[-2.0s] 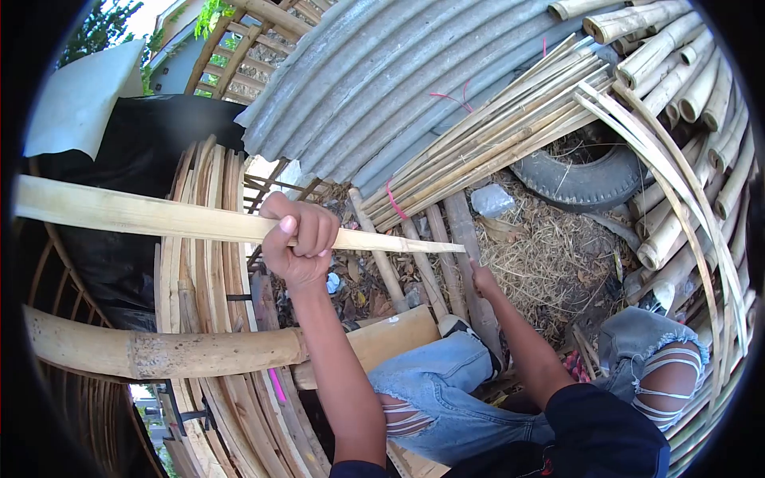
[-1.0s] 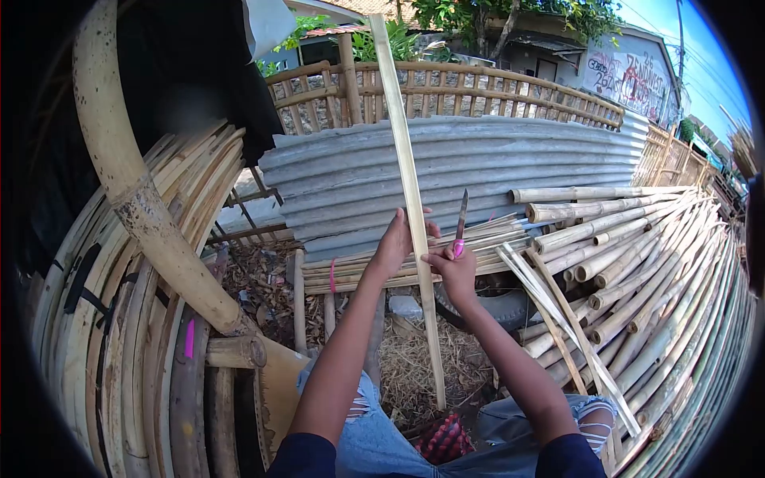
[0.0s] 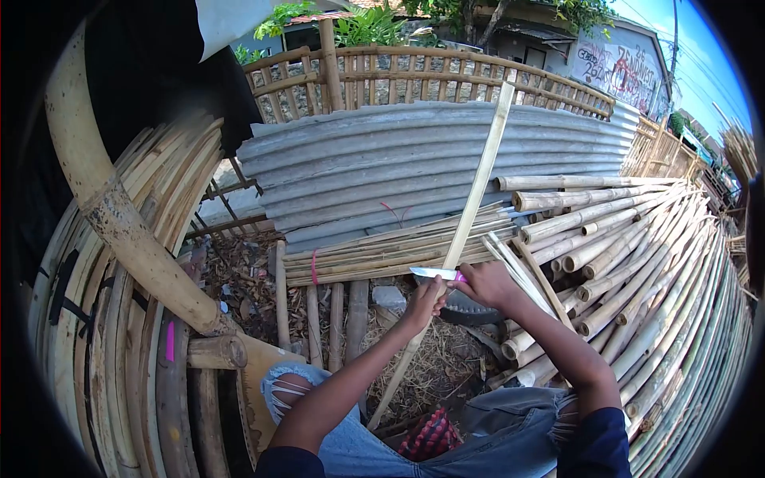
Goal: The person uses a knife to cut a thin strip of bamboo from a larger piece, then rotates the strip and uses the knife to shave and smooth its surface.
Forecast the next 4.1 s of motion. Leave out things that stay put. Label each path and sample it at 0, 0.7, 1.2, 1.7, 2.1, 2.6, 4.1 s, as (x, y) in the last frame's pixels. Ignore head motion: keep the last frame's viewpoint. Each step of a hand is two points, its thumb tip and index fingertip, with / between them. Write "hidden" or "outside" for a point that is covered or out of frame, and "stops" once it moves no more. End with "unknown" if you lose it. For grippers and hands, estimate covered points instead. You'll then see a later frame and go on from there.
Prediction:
long flat bamboo strip: (460, 241) (439, 237) (410, 273) (425, 300) (435, 313) (428, 325) (432, 328)
knife with pink handle: (448, 275) (450, 256) (474, 234) (433, 319) (450, 277) (432, 333) (449, 291)
left hand: (437, 276)/(450, 289) (425, 271)/(438, 283) (406, 278)/(420, 287) (424, 325)/(430, 329) (430, 343)/(435, 350) (427, 363)/(423, 371) (427, 366)/(423, 374)
right hand: (456, 279)/(475, 273) (453, 265)/(473, 266) (472, 242)/(489, 252) (438, 327)/(450, 320) (450, 286)/(466, 288) (438, 328)/(457, 325) (445, 303)/(465, 309)

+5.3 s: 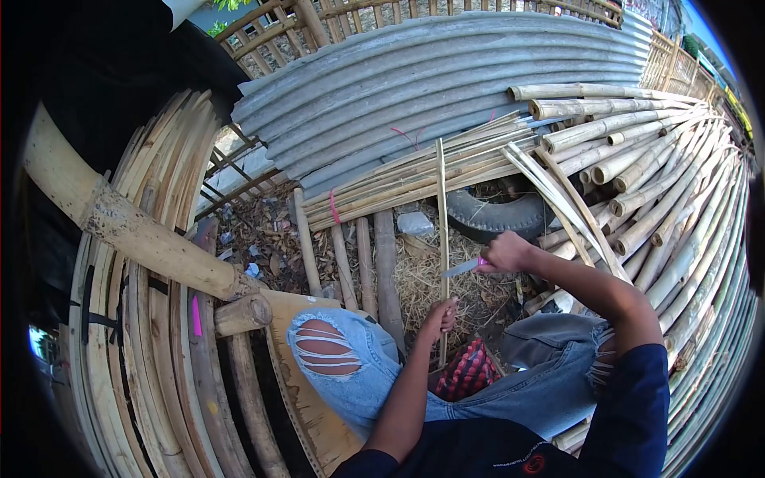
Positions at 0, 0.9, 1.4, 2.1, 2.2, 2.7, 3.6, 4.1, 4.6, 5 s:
long flat bamboo strip: (445, 253) (445, 255) (446, 257) (448, 254) (445, 255) (446, 256) (462, 265) (461, 264) (457, 260) (457, 268)
knife with pink handle: (472, 264) (459, 272) (456, 238) (463, 266) (456, 273) (457, 204) (467, 213) (470, 234) (463, 265) (469, 253)
left hand: (454, 298)/(446, 313) (453, 306)/(444, 320) (452, 307)/(444, 320) (453, 307)/(444, 321) (452, 307)/(443, 321) (453, 307)/(445, 320) (460, 312)/(450, 324) stops
right hand: (478, 269)/(496, 258) (465, 266)/(486, 254) (458, 244)/(479, 241) (468, 264)/(487, 254) (461, 266)/(482, 256) (462, 210)/(483, 215) (467, 221)/(488, 229) (473, 239)/(493, 237) (470, 261)/(490, 253) (474, 254)/(494, 249)

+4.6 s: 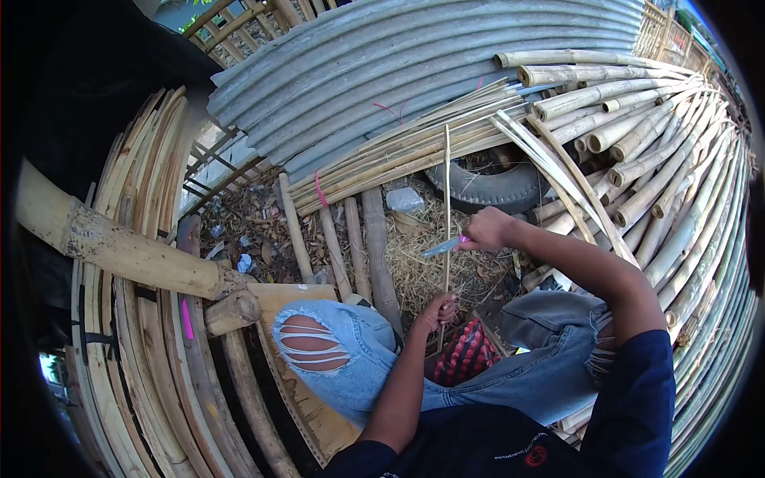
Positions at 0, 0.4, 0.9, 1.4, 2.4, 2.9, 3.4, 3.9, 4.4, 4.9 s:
long flat bamboo strip: (448, 238) (448, 246) (448, 241) (457, 237) (447, 244) (448, 247) (446, 245) (448, 247) (445, 239) (431, 228)
knife with pink handle: (453, 244) (459, 231) (459, 249) (471, 178) (459, 186) (454, 198) (462, 185) (456, 193) (458, 242) (445, 228)
left hand: (452, 293)/(442, 306) (453, 293)/(443, 306) (453, 292)/(443, 305) (460, 290)/(452, 304) (446, 261)/(448, 280) (450, 264)/(449, 281) (446, 264)/(445, 283) (447, 266)/(447, 283) (445, 257)/(445, 275) (433, 244)/(436, 262)
right hand: (461, 240)/(483, 229) (465, 232)/(486, 225) (464, 248)/(485, 237) (459, 187)/(468, 202) (464, 199)/(481, 197) (458, 215)/(479, 208) (468, 198)/(488, 195) (461, 202)/(481, 200) (465, 249)/(483, 234) (453, 237)/(472, 218)

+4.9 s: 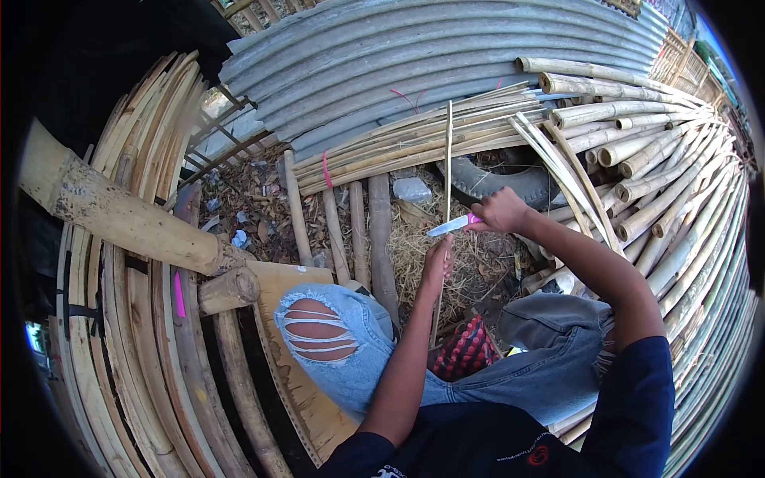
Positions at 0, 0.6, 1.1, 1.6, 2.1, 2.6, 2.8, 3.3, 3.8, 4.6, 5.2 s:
long flat bamboo strip: (447, 220) (436, 229) (441, 226) (459, 241) (458, 241) (453, 240) (453, 241) (467, 243) (462, 241) stops
knife with pink handle: (461, 221) (450, 245) (452, 239) (503, 127) (467, 203) (493, 185) (496, 178) (468, 231) (469, 223) (472, 207) (480, 184)
left hand: (448, 236)/(448, 255) (434, 251)/(448, 268) (437, 244)/(447, 269) (452, 254)/(453, 281) (451, 255)/(452, 281) (450, 255)/(452, 280) (452, 255)/(453, 279) (469, 259)/(471, 268) (466, 261)/(466, 267) stops
right hand: (469, 230)/(488, 215) (456, 254)/(475, 245) (460, 248)/(481, 238) (498, 139)/(518, 153) (475, 210)/(496, 210) (490, 186)/(504, 200) (494, 181)/(507, 196) (478, 233)/(498, 228) (476, 225)/(497, 225) (479, 216)/(498, 215) (481, 200)/(500, 203)

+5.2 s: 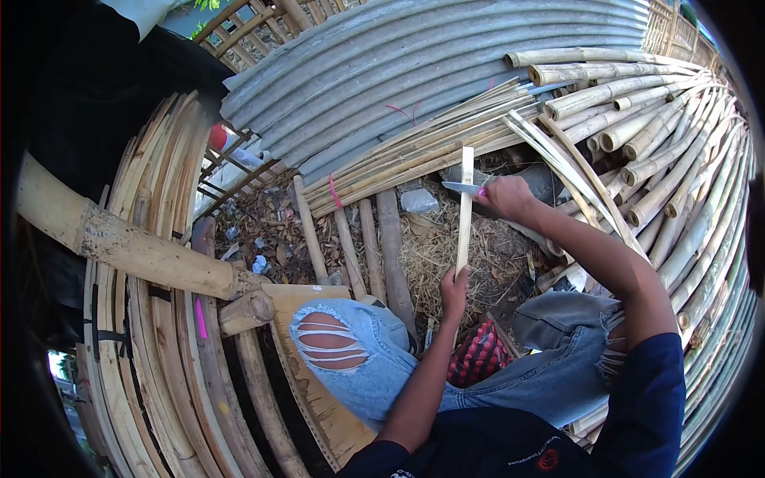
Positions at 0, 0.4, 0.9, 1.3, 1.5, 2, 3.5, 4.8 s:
long flat bamboo strip: (463, 249) (459, 250) (462, 254) (464, 255) (466, 253) (447, 246) (458, 258) (459, 263)
knife with pink handle: (473, 190) (468, 217) (473, 193) (468, 210) (515, 143) (485, 178) (469, 196) (471, 189)
left hand: (466, 267)/(467, 275) (462, 269)/(464, 273) (462, 272)/(459, 275) (463, 273)/(460, 279) (465, 272)/(462, 277) (455, 254)/(452, 269) (464, 275)/(458, 281) (464, 281)/(458, 286)
right hand: (476, 205)/(497, 205) (476, 217)/(497, 216) (478, 203)/(499, 205) (473, 216)/(495, 218) (510, 148)/(527, 157) (486, 183)/(501, 190) (475, 202)/(496, 205) (477, 198)/(498, 199)

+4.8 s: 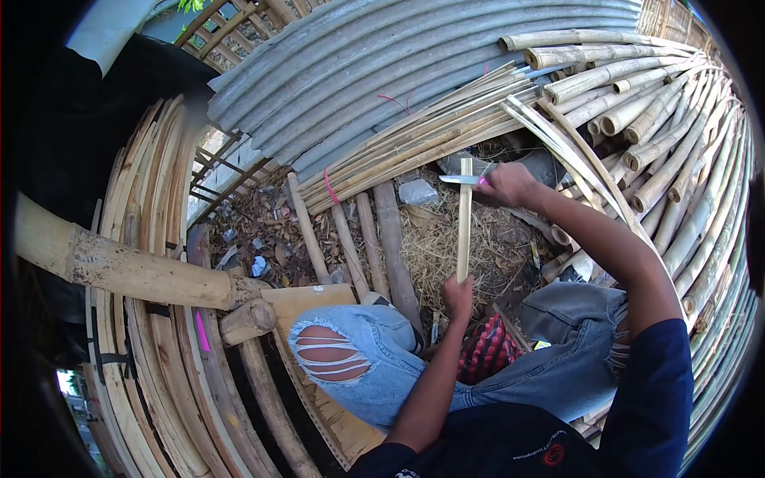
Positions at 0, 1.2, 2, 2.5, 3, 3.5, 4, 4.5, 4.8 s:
long flat bamboo strip: (463, 257) (464, 254) (461, 258) (472, 256) (507, 207) (504, 207) (484, 190) (485, 190) (477, 186)
knife with pink handle: (472, 180) (469, 192) (483, 186) (488, 180) (564, 82) (556, 122) (490, 172) (486, 181) (472, 252)
left hand: (469, 276)/(462, 281) (470, 276)/(463, 279) (470, 276)/(464, 281) (482, 272)/(479, 279) (466, 265)/(473, 268) (472, 279)/(475, 279) (479, 265)/(479, 259) (479, 268)/(476, 272) (471, 260)/(472, 267)
right hand: (479, 190)/(501, 190) (472, 203)/(495, 205) (486, 188)/(508, 189) (474, 204)/(480, 206) (536, 94)/(547, 100) (538, 132)/(541, 137) (484, 196)/(494, 193) (491, 191)/(505, 195) (483, 254)/(498, 245)

